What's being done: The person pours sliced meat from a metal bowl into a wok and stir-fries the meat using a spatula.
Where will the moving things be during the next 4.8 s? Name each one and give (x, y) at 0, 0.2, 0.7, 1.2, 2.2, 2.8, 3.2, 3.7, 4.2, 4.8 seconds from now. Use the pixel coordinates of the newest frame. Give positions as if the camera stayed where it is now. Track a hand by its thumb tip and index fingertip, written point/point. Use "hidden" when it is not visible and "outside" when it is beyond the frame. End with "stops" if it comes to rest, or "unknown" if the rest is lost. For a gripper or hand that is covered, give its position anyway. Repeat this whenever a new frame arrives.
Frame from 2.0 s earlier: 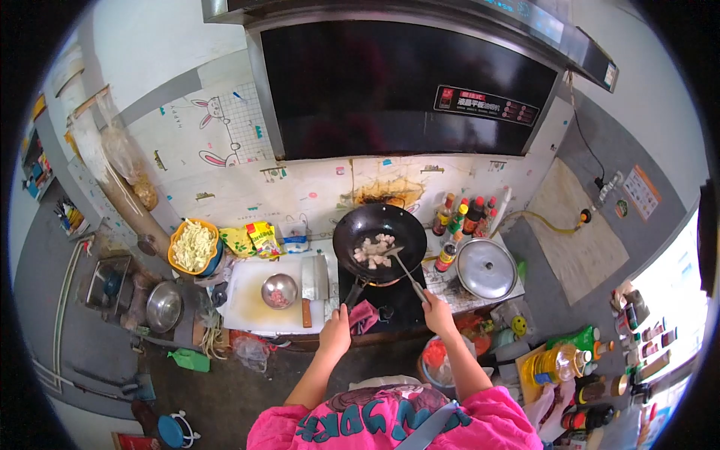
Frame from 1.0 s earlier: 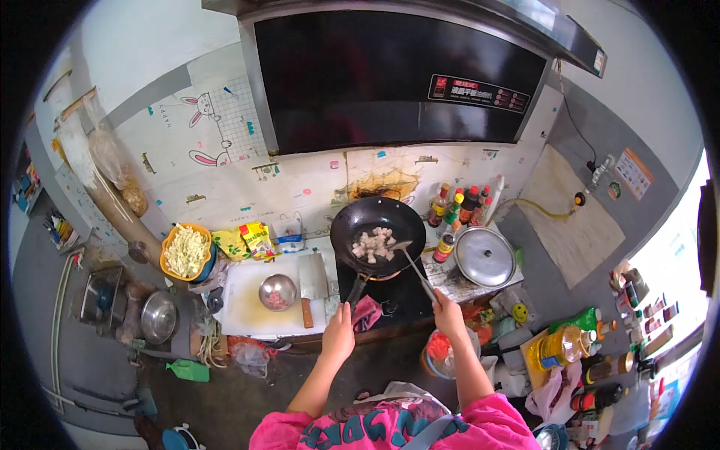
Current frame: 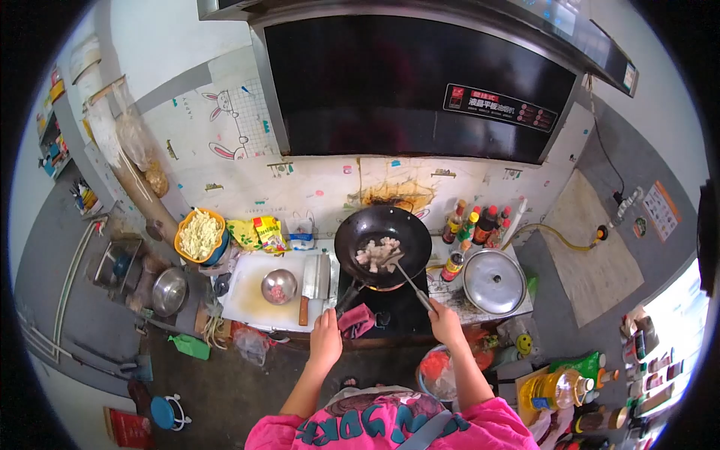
metal spatula: (406, 277) (395, 277) (388, 280) (390, 272) (385, 274) (400, 260) (400, 263) (407, 262) (397, 257) (391, 257)
right hand: (431, 313)/(432, 299) (419, 311)/(419, 295) (411, 317)/(412, 302) (409, 308)/(412, 296) (401, 304)/(403, 291) (414, 291)/(417, 280) (411, 299)/(416, 285) (421, 298)/(423, 286) (411, 289)/(415, 278) (407, 295)/(408, 278)

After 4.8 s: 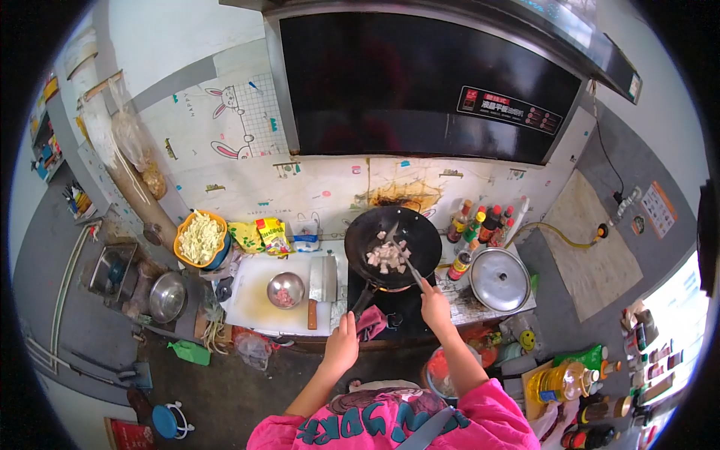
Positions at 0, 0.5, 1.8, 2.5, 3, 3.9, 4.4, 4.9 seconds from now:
metal spatula: (406, 259) (409, 262) (417, 265) (413, 270) (407, 277) (416, 276) (412, 275) (407, 275)
right hand: (423, 296)/(424, 279) (428, 294)/(429, 282) (437, 296)/(439, 284) (434, 306)/(436, 294) (426, 308)/(427, 296) (435, 313)/(437, 300) (432, 311)/(434, 298) (426, 309)/(429, 297)

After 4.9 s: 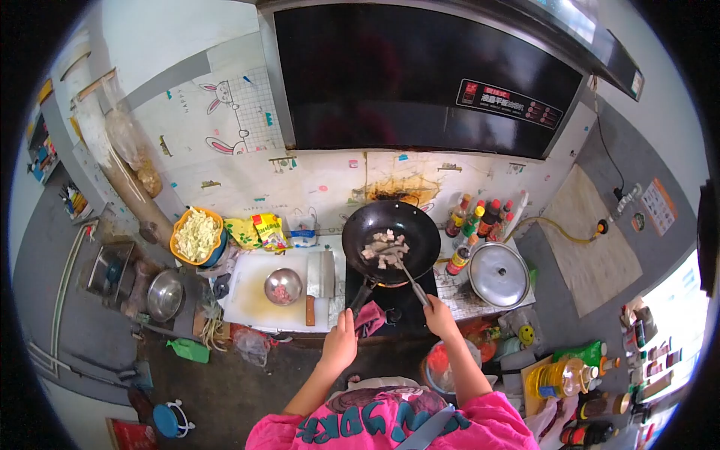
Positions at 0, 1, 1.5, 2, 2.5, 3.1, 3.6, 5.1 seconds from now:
metal spatula: (406, 271) (400, 271) (404, 270) (399, 268) (400, 266) (400, 270) (396, 277) (409, 254)
right hand: (425, 305)/(429, 293) (419, 303)/(422, 292) (423, 303)/(426, 291) (414, 298)/(417, 284) (415, 296)/(419, 283) (417, 301)/(421, 289) (413, 311)/(415, 296) (428, 291)/(430, 278)

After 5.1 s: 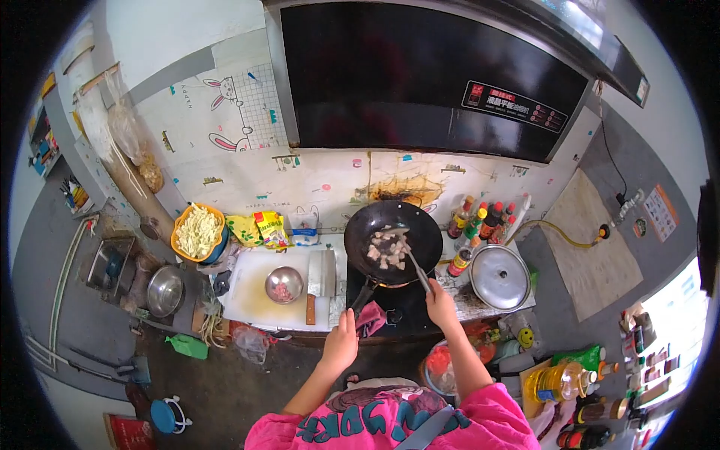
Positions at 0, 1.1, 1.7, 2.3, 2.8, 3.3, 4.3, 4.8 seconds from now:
metal spatula: (412, 255) (414, 263) (423, 256) (410, 276) stops
right hand: (430, 292)/(432, 280) (432, 297)/(435, 285) (439, 296)/(442, 282) (431, 310)/(433, 297) (428, 302)/(430, 289) (431, 305)/(432, 292) stops

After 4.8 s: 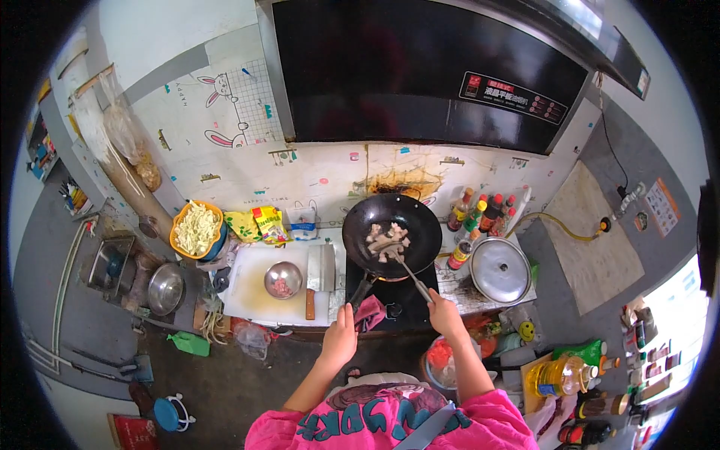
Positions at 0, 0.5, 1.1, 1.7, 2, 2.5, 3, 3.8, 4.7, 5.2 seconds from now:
metal spatula: (406, 268) (407, 266) (429, 260) (415, 256) (426, 261) (425, 259) (426, 256) (412, 250) (414, 249) (417, 262)
right hand: (430, 304)/(432, 291) (430, 300)/(431, 287) (453, 295)/(453, 282) (437, 292)/(438, 281) (452, 299)/(452, 289) (448, 293)/(448, 284) (443, 297)/(447, 282) (429, 287)/(431, 276) (434, 285)/(435, 272) (442, 300)/(443, 290)

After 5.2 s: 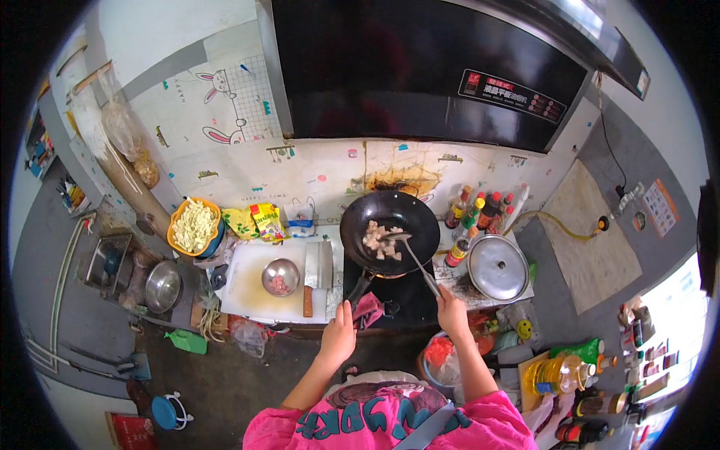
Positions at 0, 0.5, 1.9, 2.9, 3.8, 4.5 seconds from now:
metal spatula: (415, 259) (418, 262) (432, 257) (425, 260) (430, 255) (416, 258)
right hand: (440, 298)/(441, 287) (445, 304)/(446, 293) (461, 280)/(461, 271) (452, 299)/(453, 289) (445, 297)/(444, 290) (438, 302)/(435, 294)

